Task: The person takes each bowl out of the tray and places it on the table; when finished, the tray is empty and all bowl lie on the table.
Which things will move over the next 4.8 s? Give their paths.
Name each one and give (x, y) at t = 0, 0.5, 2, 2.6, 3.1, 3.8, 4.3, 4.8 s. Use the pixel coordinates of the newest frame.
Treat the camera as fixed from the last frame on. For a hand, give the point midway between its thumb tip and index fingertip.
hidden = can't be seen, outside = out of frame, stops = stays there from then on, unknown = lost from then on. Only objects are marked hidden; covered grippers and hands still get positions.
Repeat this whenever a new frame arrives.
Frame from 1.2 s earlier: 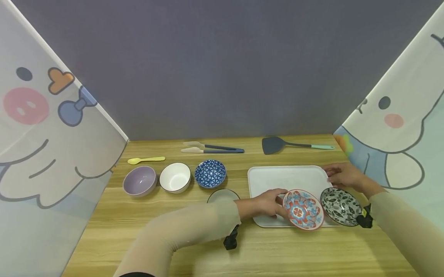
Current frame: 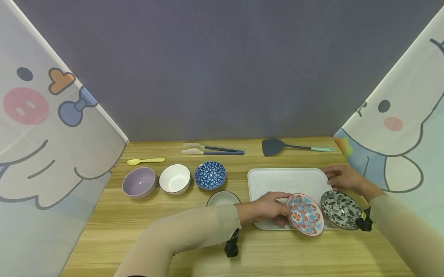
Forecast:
red and blue floral bowl: (305, 214) (300, 201) (224, 185) (191, 199) (182, 212) (181, 217) stops
left hand: (297, 210) (290, 195) (208, 181) (176, 198) (166, 210) (165, 214) (163, 214) (158, 209)

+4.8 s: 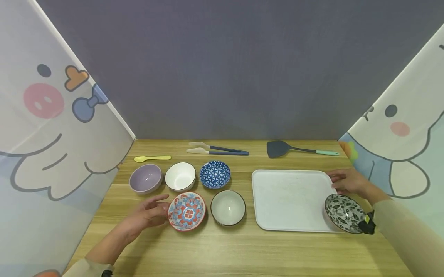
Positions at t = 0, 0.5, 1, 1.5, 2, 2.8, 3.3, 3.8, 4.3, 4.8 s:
black and white leaf-patterned bowl: (345, 214) (345, 214) (345, 214) (345, 214) (345, 214) (345, 214) (345, 214) (345, 215) (333, 212) (318, 207)
left hand: (163, 205) (185, 184) (250, 181) (291, 193) (318, 206) (334, 216) (337, 214) (334, 215) (322, 210) (307, 205)

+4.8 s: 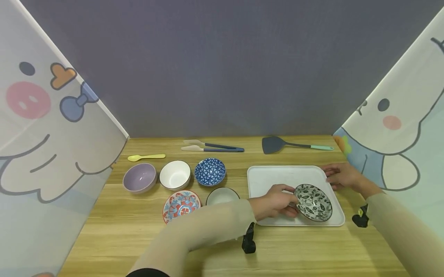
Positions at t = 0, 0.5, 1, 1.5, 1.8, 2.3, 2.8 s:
black and white leaf-patterned bowl: (313, 202) (293, 185) (249, 169) (204, 169) (182, 176) (147, 189) (136, 206)
left hand: (302, 201) (280, 183) (233, 167) (185, 170) (162, 177) (125, 194) (112, 215)

